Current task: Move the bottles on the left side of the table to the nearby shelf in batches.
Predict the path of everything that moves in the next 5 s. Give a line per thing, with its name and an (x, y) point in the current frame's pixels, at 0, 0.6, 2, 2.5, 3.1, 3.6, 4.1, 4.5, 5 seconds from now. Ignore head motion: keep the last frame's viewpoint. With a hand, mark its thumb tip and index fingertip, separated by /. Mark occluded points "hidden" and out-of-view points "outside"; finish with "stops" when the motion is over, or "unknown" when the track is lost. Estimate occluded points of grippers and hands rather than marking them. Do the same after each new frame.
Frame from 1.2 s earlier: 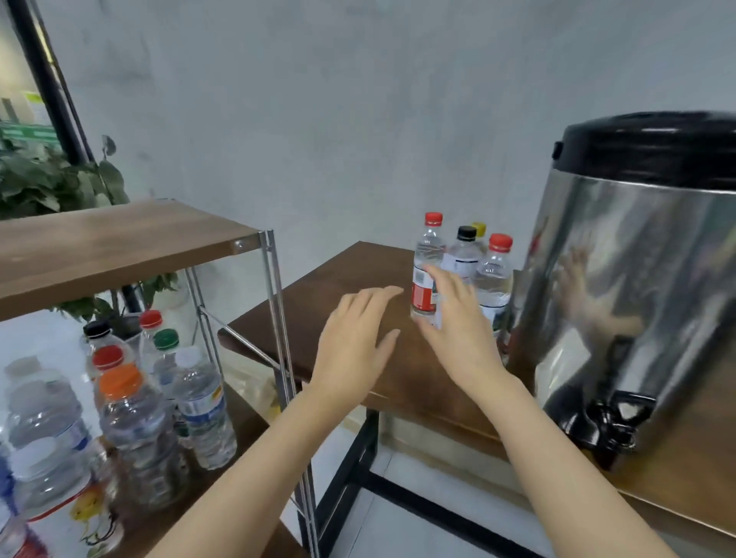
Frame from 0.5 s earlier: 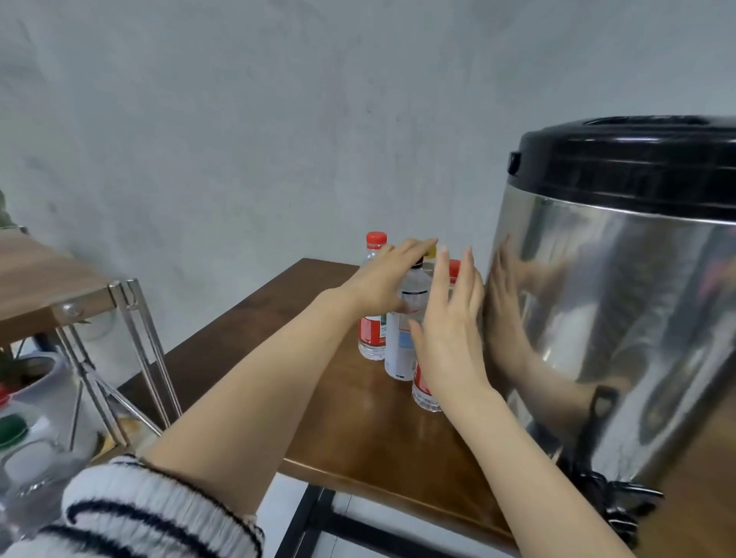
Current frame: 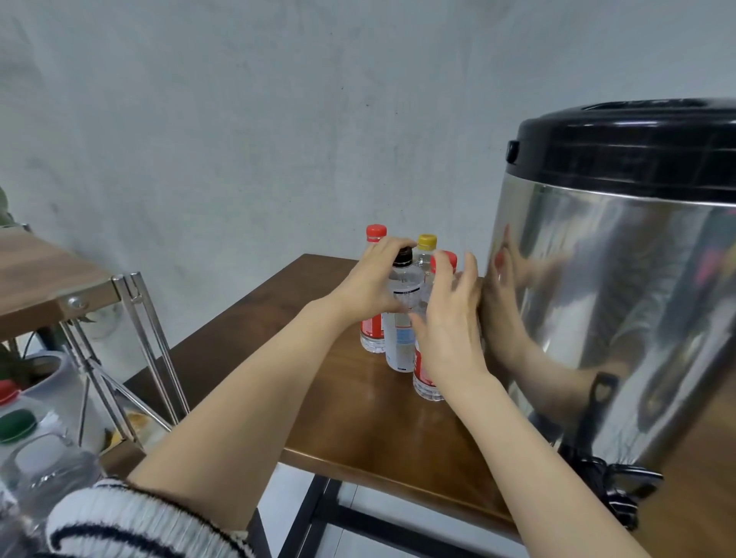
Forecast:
black-capped bottle with white label: (401, 314) (355, 333) outside outside outside outside stops
red-capped water bottle with red label: (429, 334) (403, 342) outside outside outside outside stops
left hand: (407, 311)/(410, 247) (378, 330)/(371, 256) outside outside outside outside outside (348, 330)/(344, 283) (385, 279)/(373, 219)
right hand: (418, 316)/(440, 253) (381, 327)/(407, 257) outside/(32, 505) outside outside outside (166, 553)/(163, 471) (379, 316)/(396, 262) (406, 294)/(414, 259)

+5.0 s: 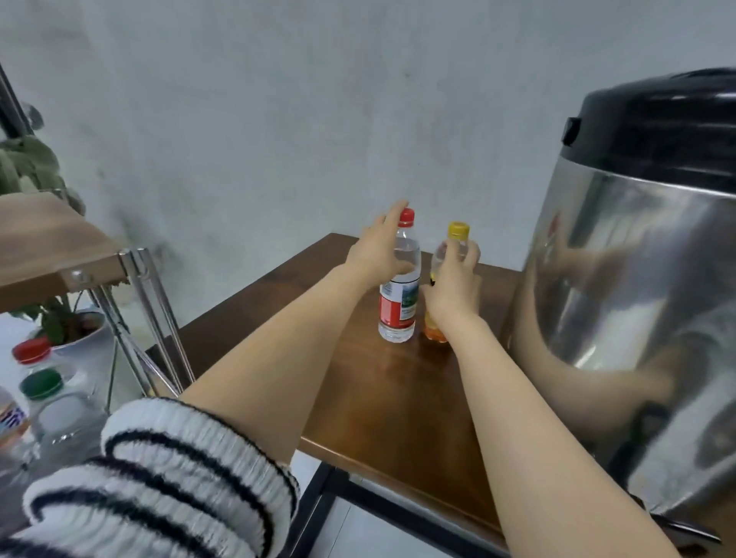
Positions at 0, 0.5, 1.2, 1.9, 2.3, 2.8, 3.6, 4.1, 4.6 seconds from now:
red-capped water bottle with red label: (400, 280) (400, 279) (376, 294) (186, 451) outside outside (34, 554) outside outside
yellow-capped juice bottle: (444, 282) (437, 285) (427, 306) (275, 444) outside outside (61, 553) (63, 551) (71, 550)
left hand: (410, 267)/(401, 202) (415, 279)/(405, 212) (388, 298)/(365, 231) (209, 462)/(121, 368) outside (54, 544)/outside (35, 554)/outside outside outside
right hand: (431, 285)/(443, 248) (433, 258)/(455, 224) (422, 294)/(443, 238) (270, 413)/(288, 312) (97, 556)/(105, 434) (63, 550)/(65, 454) (67, 530)/(57, 442) (74, 534)/(59, 442) (97, 521)/(72, 439)

